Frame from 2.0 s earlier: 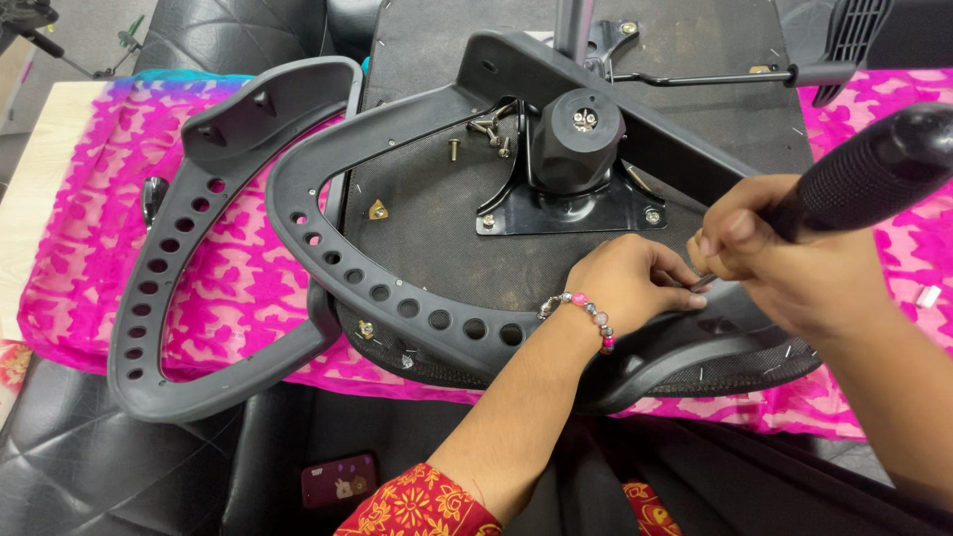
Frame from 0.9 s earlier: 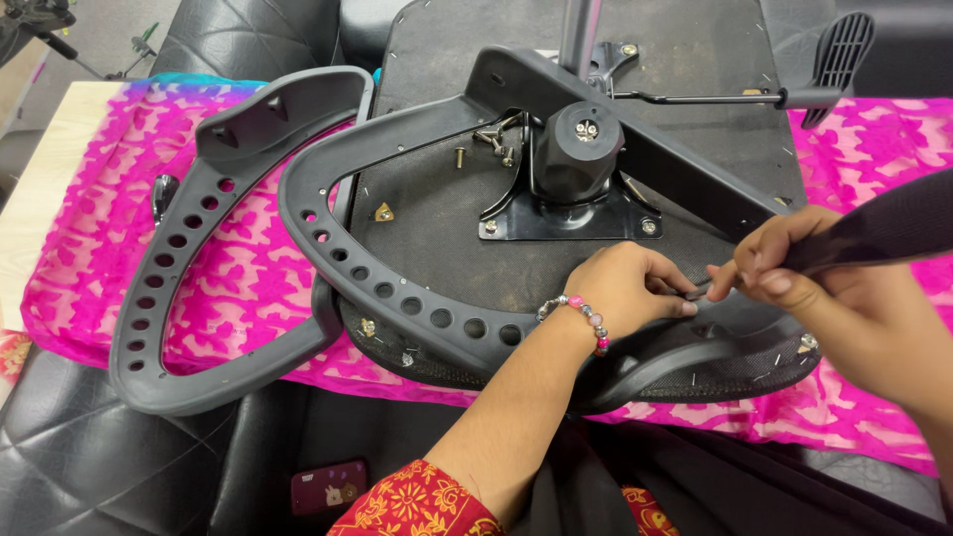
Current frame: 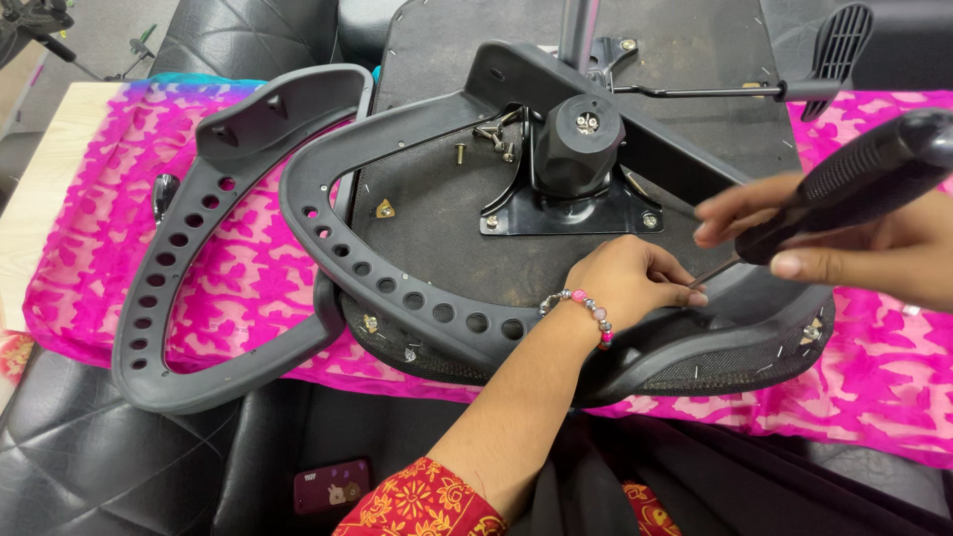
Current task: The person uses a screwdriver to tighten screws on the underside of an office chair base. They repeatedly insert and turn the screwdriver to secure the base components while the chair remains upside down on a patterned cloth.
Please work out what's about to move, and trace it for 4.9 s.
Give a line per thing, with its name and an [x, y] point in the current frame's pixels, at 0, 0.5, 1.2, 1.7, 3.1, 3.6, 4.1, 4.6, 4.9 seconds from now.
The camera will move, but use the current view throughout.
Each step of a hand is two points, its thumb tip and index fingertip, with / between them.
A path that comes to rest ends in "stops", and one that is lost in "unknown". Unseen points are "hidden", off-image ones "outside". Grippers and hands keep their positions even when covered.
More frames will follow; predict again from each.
black-handled screwdriver: [816, 208] [825, 221] [822, 232] [812, 191] [849, 251] [857, 215] [826, 242] [866, 248] [858, 239]
left hand: [703, 307]/[689, 291] [694, 309]/[689, 287] [695, 310]/[692, 286] [723, 306]/[668, 291] [719, 302]/[657, 299] [715, 296]/[664, 292] [707, 300]/[662, 295] stops
right hand: [772, 266]/[716, 218] [772, 270]/[760, 244] [736, 263]/[750, 243] [740, 245]/[719, 245] [718, 268]/[718, 238] [834, 295]/[785, 318] [731, 266]/[731, 292] [809, 192]/[801, 262] [759, 210]/[769, 277]

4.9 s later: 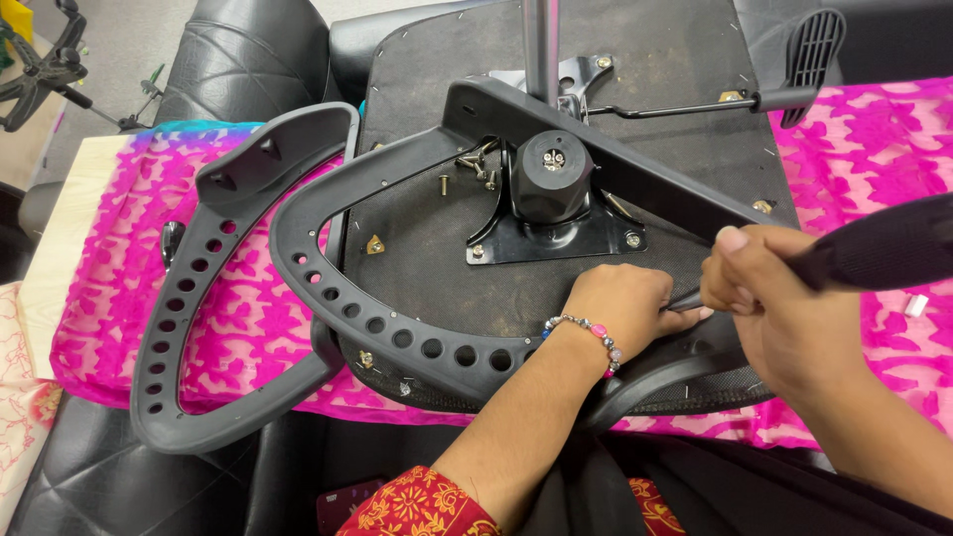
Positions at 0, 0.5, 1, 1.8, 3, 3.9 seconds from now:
black-handled screwdriver: [831, 262] [800, 230] [813, 235] [796, 257] [851, 274] [866, 354]
left hand: [703, 319]/[649, 316] [708, 317]/[649, 315] [709, 316]/[661, 303] [697, 316]/[645, 312] [699, 320]/[649, 314] [668, 310]/[656, 308]
right hand: [730, 235]/[747, 301] [710, 250]/[724, 280] [747, 322]/[654, 281] [690, 242]/[667, 235] [821, 247]/[758, 242] [819, 300]/[768, 328]

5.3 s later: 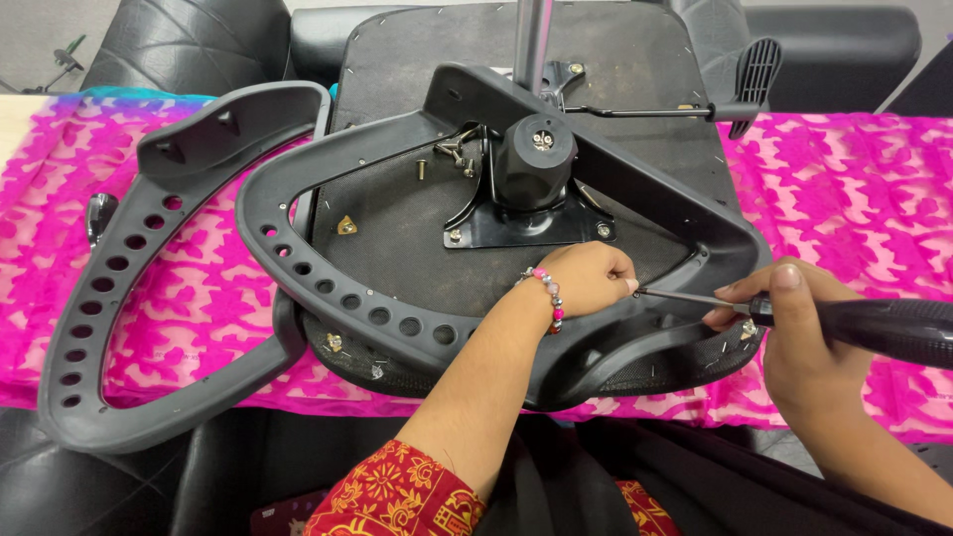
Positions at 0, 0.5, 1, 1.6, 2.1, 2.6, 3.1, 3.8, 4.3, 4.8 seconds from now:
black-handled screwdriver: [822, 319] [815, 333] [809, 284] [795, 289] [797, 287] [787, 290] [778, 276] [801, 272] [806, 263] [802, 247]
left hand: [634, 286]/[627, 289] [631, 284]/[629, 286] [644, 283]/[620, 290] [638, 282]/[627, 288] [630, 312]/[624, 300] [677, 309]/[617, 301] [665, 305]/[624, 296] stops
right hand: [785, 269]/[736, 298] [756, 284]/[724, 308] [733, 248]/[706, 282] [697, 276]/[689, 293] [719, 257]/[697, 282] [702, 258]/[684, 287] [660, 290]/[659, 205] outside/[782, 298] outside/[802, 288] [947, 214]/[824, 164]

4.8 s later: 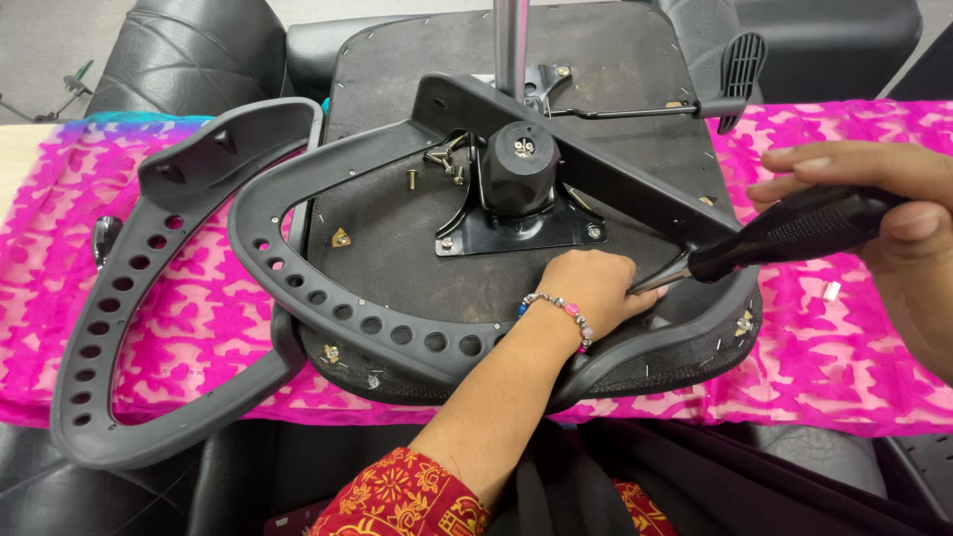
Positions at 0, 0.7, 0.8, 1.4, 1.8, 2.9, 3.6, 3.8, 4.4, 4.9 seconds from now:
black-handled screwdriver: [774, 238] [760, 240] [763, 241] [758, 245] [735, 266] [741, 259] [744, 266] [739, 265] [724, 270] [692, 271]
left hand: [662, 296]/[616, 298] [658, 295]/[614, 292] [657, 296]/[613, 293] [657, 297]/[614, 295] [651, 301]/[612, 294] [653, 297]/[609, 294] [649, 299]/[610, 289] [651, 300]/[612, 291] [650, 296]/[607, 290] [642, 293]/[606, 287]
right hand: [908, 200]/[794, 155] [797, 228]/[812, 182] [798, 229]/[820, 182] [797, 212]/[791, 177] [740, 299]/[732, 242] [767, 288]/[736, 218] [739, 271]/[776, 243] [733, 265]/[771, 233] [725, 306]/[722, 249] [660, 280]/[707, 239]

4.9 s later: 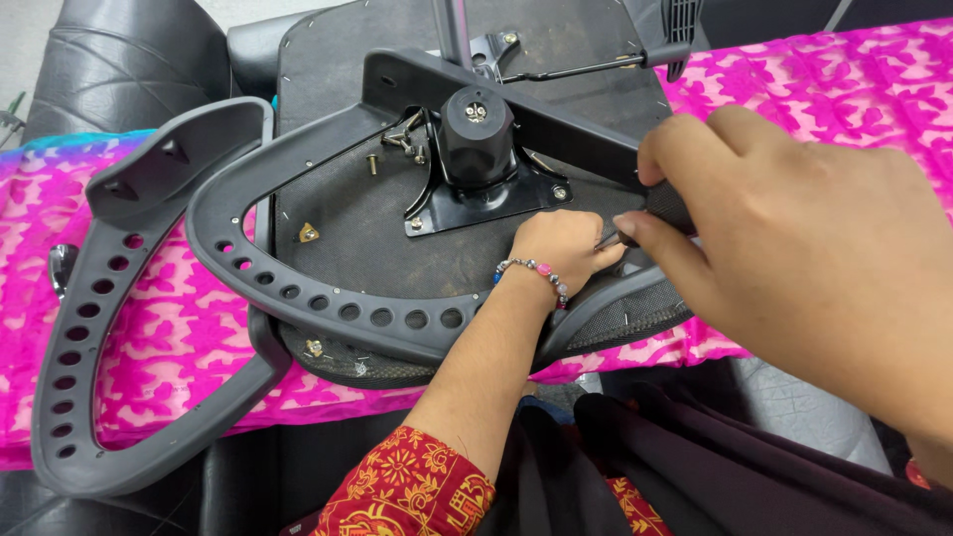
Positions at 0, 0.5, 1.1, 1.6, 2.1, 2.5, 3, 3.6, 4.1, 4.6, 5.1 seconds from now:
black-handled screwdriver: [666, 208] [670, 275] [808, 151] [725, 177] [703, 193] [748, 220] [748, 214] [739, 213] [723, 200] [721, 193] [721, 190]
left hand: [623, 250]/[587, 250] [615, 246]/[591, 247] [603, 248]/[585, 258] [602, 239]/[589, 249] [602, 238]/[591, 243] [600, 243]/[589, 249] [596, 240]/[588, 248] [591, 241]/[585, 250] [588, 248]/[585, 250] [625, 262]/[580, 259] [626, 260]/[579, 261]
right hand: [635, 223]/[676, 174] [660, 309]/[616, 259] [887, 116]/[891, 58] [760, 145]/[799, 68] [631, 235]/[637, 204] [647, 241]/[662, 224] [649, 230]/[670, 213] [643, 236]/[663, 217] [622, 229]/[648, 218] [669, 214]/[648, 174] [656, 214]/[646, 209]

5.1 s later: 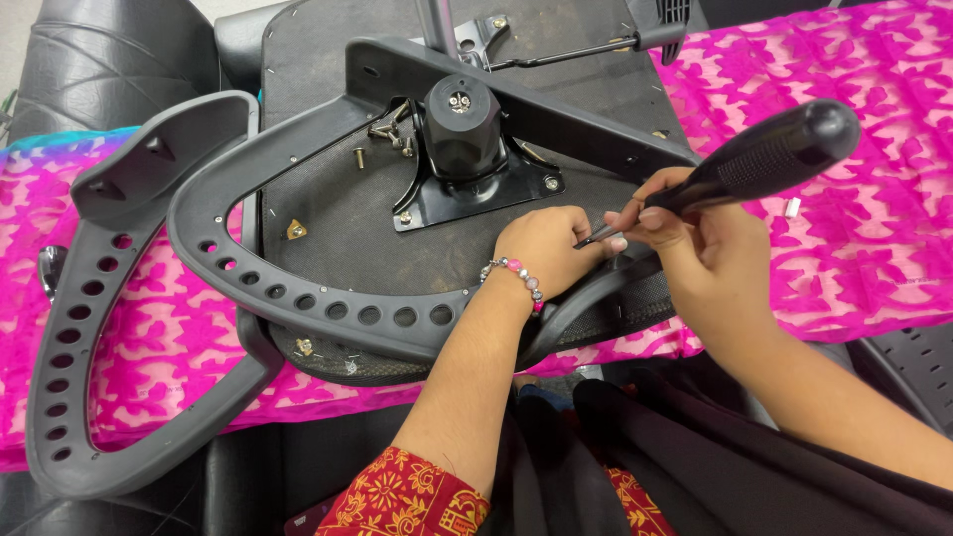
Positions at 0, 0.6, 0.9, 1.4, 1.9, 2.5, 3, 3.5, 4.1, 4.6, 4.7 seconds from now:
black-handled screwdriver: [718, 179] [735, 170] [719, 153] [715, 151] [701, 164] [688, 176] [696, 152] [685, 165] [683, 183] [672, 183] [695, 190]
left hand: [624, 252]/[577, 253] [619, 248]/[581, 252] [621, 241]/[599, 236] [618, 244]/[581, 251] [620, 246]/[578, 256] [631, 245]/[585, 256] [627, 244]/[581, 255] [625, 246]/[575, 260] [617, 249]/[583, 249] [615, 246]/[592, 250] [613, 236]/[584, 245]
right hand: [650, 206]/[640, 201] [641, 200]/[640, 200] [637, 198]/[623, 233] [630, 152]/[672, 207] [634, 140]/[641, 205] [620, 217]/[589, 195] [634, 217]/[626, 234] [607, 162]/[628, 215] [619, 148]/[620, 210] [614, 255]/[566, 226] [635, 263]/[550, 193]

